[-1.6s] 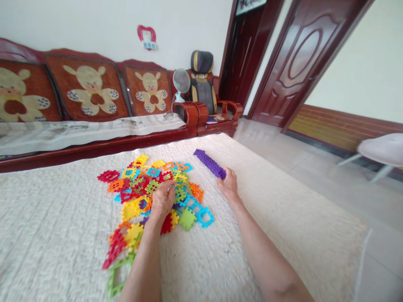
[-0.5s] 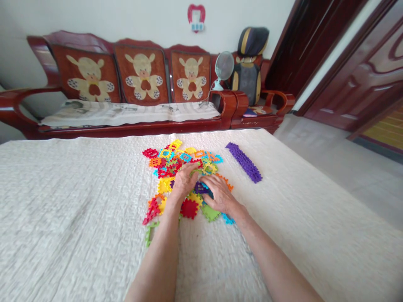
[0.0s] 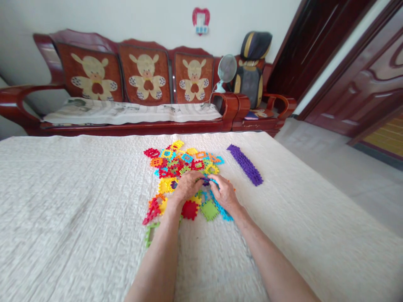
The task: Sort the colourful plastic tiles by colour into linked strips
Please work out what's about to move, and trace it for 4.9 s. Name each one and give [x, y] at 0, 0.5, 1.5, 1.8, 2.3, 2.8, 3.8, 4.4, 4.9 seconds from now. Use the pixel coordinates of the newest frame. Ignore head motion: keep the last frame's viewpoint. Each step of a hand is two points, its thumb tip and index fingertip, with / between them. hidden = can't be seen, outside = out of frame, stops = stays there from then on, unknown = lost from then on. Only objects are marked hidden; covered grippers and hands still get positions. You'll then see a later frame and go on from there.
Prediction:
purple plastic tile: [206, 181] [207, 176] [251, 171] [260, 180] [256, 179] [259, 183] stops
purple cut-out tile: hidden hidden hidden hidden hidden hidden [181, 187] [189, 179] [219, 176]
left hand: [203, 180]/[208, 179] [205, 176]/[207, 175] [217, 187]/[218, 177] [216, 190]/[217, 180] [215, 190]/[218, 183] [181, 187]/[179, 176] [175, 189]/[177, 182] [177, 202]/[179, 191] [174, 208]/[180, 199]
right hand: [212, 181]/[207, 177] [215, 181]/[212, 174] [246, 175]/[252, 167] [255, 183]/[262, 176] [252, 181]/[262, 173] [204, 192]/[198, 185] [184, 193]/[178, 185] [190, 181]/[188, 177] [220, 178]/[220, 173]

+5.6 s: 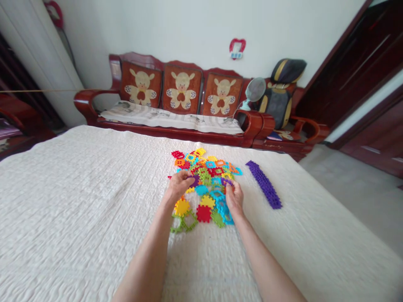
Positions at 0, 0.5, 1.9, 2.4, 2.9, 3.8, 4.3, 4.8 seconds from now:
purple cut-out tile: [227, 182] hidden [253, 206] [254, 206] [255, 205] [278, 205] stops
solid purple square tile: [194, 180] [195, 179] [236, 208] stops
left hand: [194, 180]/[193, 178] [194, 173]/[190, 175] [208, 185]/[211, 180] [217, 193]/[222, 193] stops

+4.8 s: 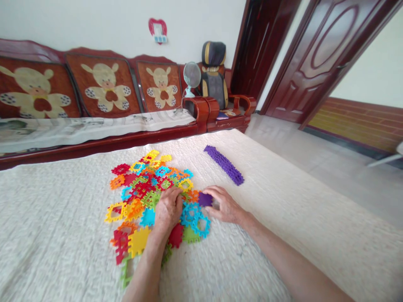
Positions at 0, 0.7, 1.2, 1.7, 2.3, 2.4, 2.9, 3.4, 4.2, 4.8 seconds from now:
solid purple square tile: [205, 199] [219, 182] [242, 182] stops
left hand: [178, 195]/[184, 191] [179, 194]/[183, 191] [179, 195]/[184, 191] [179, 195]/[184, 192] [170, 191]/[177, 190] [158, 193]/[166, 189] [126, 225]/[133, 221] [127, 225]/[133, 219] [111, 195]/[117, 190] [115, 188]/[122, 186]
right hand: [208, 209]/[202, 194] [220, 189]/[223, 176] [238, 184]/[243, 173] [233, 185]/[235, 172] [206, 199]/[201, 190] [206, 199]/[200, 191] [201, 194]/[198, 189] [182, 210]/[184, 195] [179, 212]/[183, 194] [180, 168]/[179, 161]

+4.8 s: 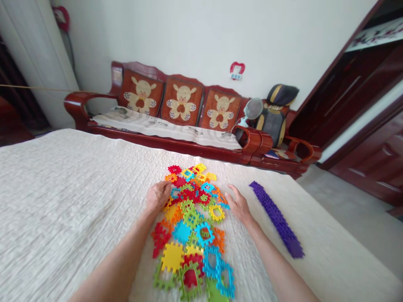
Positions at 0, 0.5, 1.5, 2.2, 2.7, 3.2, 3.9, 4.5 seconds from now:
blue triangular tile: hidden hidden hidden hidden hidden [180, 177] [186, 175] [220, 180]
left hand: [169, 185]/[172, 185] [169, 185]/[172, 185] [162, 180]/[165, 178] [162, 181]/[166, 178] [162, 180]/[166, 178] [159, 181]/[163, 177] [158, 182]/[163, 178] [185, 198]/[187, 189]
right hand: [227, 194]/[226, 186] [219, 197]/[216, 190] [207, 187]/[204, 181] [194, 175]/[192, 175] [190, 175]/[186, 172] [184, 178]/[184, 178] [190, 176]/[191, 175] [220, 176]/[219, 177]

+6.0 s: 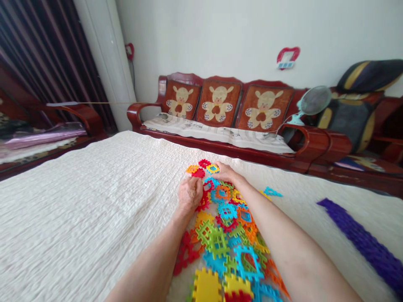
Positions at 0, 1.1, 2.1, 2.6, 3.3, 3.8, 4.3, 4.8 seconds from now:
blue square window tile: [213, 169] [243, 179] [259, 189] [273, 211] [294, 229] stops
yellow square frame tile: [213, 169] [201, 175] stops
right hand: [211, 177]/[212, 164] [249, 177]/[245, 175] [259, 188]/[254, 182] [264, 209]/[262, 199] [284, 211]/[276, 203] [278, 200]/[270, 193] [278, 217]/[270, 211] [279, 213]/[274, 213]

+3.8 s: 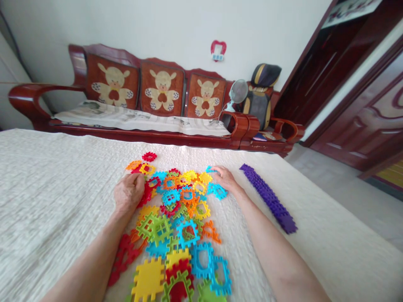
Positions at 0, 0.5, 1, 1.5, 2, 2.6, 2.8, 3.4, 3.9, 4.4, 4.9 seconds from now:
blue triangular tile: [210, 170] [212, 171] [212, 171] [211, 169] [212, 170] [211, 171] [209, 170] [229, 168] [233, 169] stops
blue square window tile: [217, 191] [217, 191] [217, 191] [217, 191] [217, 191] [217, 191] [217, 191] [217, 191] [223, 194] [230, 179] [233, 171]
right hand: [215, 174]/[210, 170] [215, 188]/[210, 185] [215, 184]/[212, 185] [216, 168]/[213, 166] [215, 172]/[210, 164] [212, 174]/[205, 168] [212, 174]/[205, 170] [234, 169]/[226, 168] [222, 188]/[218, 178] [226, 183]/[227, 173] [229, 173]/[234, 167]

